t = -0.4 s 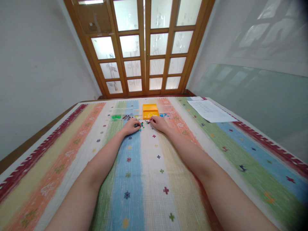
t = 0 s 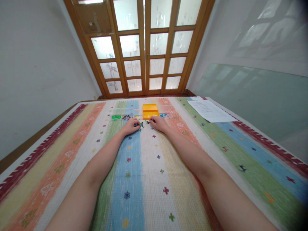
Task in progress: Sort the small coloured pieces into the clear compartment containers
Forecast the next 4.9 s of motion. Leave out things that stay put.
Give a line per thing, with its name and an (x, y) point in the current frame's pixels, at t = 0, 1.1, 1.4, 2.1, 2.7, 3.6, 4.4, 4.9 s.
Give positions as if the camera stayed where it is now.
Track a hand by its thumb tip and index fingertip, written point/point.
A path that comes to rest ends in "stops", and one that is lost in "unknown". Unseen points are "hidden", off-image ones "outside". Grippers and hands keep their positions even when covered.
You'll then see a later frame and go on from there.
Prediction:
small dark piece: (140, 124) (125, 116) hidden hidden hidden hidden hidden hidden
small dark piece: hidden hidden hidden hidden (139, 122) (137, 120) (133, 116) (130, 115)
left hand: (140, 127)/(140, 127) (126, 116)/(127, 116) (125, 116)/(126, 115) (139, 123)/(142, 122) (138, 123)/(141, 123) (136, 122)/(138, 122) (131, 118)/(134, 116) (129, 117)/(131, 115)

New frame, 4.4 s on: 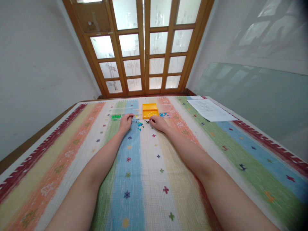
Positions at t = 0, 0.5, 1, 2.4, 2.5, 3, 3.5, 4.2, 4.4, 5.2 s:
left hand: (131, 118)/(134, 116) (129, 117)/(131, 115) (128, 116)/(129, 113) (136, 123)/(138, 122) (136, 123)/(137, 122) (136, 122)/(137, 123) (135, 122)/(137, 123) (133, 121)/(135, 122) stops

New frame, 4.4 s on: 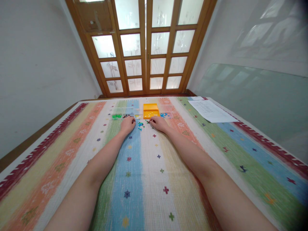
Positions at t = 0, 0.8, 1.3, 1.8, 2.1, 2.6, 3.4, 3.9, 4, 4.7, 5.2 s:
small dark piece: hidden hidden hidden hidden hidden hidden (138, 122) (134, 118) (132, 116) hidden hidden
left hand: (134, 122)/(135, 123) (134, 121)/(135, 122) (133, 117)/(134, 118) (127, 116)/(128, 113) (132, 118)/(134, 117) (138, 124)/(140, 124) (137, 124)/(139, 124) (134, 120)/(136, 119) (132, 118)/(134, 117) (125, 116)/(126, 113) (137, 124)/(138, 123)

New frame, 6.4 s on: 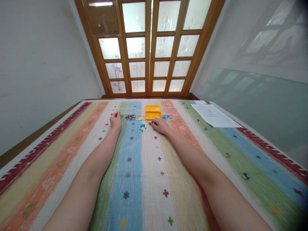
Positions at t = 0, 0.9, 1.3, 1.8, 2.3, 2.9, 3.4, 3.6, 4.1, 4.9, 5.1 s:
small blue piece: hidden (143, 128) (145, 127) (160, 116) hidden hidden hidden hidden hidden hidden hidden
left hand: (119, 114)/(120, 113) (125, 115)/(127, 114) (137, 122)/(139, 121) (140, 126)/(143, 126) stops
right hand: (152, 124)/(152, 125) (145, 130)/(143, 130) (147, 127)/(146, 128) (160, 117)/(159, 117) (149, 124)/(147, 123) (145, 128)/(143, 129) (145, 130)/(144, 132) (145, 131)/(143, 132) (144, 130)/(142, 131) (146, 128)/(143, 127) (147, 125)/(145, 124)

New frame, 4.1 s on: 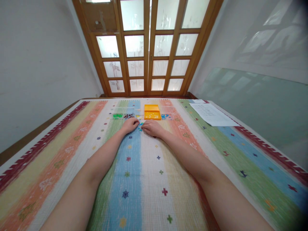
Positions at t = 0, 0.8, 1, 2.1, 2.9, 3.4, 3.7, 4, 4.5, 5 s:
bunch of small blue pieces: (142, 127) (143, 125) (144, 123) (164, 113) hidden hidden hidden hidden hidden hidden
right hand: (143, 129)/(141, 130) (145, 127)/(142, 126) (146, 124)/(143, 123) (166, 114)/(163, 113) (143, 129)/(143, 130) (151, 121)/(150, 121) (156, 116)/(154, 116) (155, 117)/(153, 113) (147, 124)/(145, 125) (146, 126)/(142, 127)

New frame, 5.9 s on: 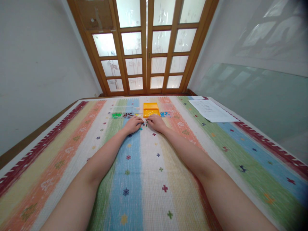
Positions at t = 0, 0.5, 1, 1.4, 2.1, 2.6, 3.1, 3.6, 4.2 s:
small green piece: hidden (143, 124) (137, 117) (118, 111) hidden hidden hidden hidden hidden
left hand: (141, 124)/(145, 124) (142, 125)/(146, 125) (135, 118)/(138, 118) (117, 114)/(119, 111) (121, 115)/(123, 113) (126, 115)/(130, 115) (138, 123)/(141, 122) stops
right hand: (148, 121)/(146, 122) (148, 121)/(146, 121) (148, 121)/(146, 122) (147, 121)/(146, 122) (142, 129)/(137, 129) (143, 125)/(138, 124) (155, 115)/(151, 112) (143, 125)/(139, 125) (144, 125)/(141, 124)

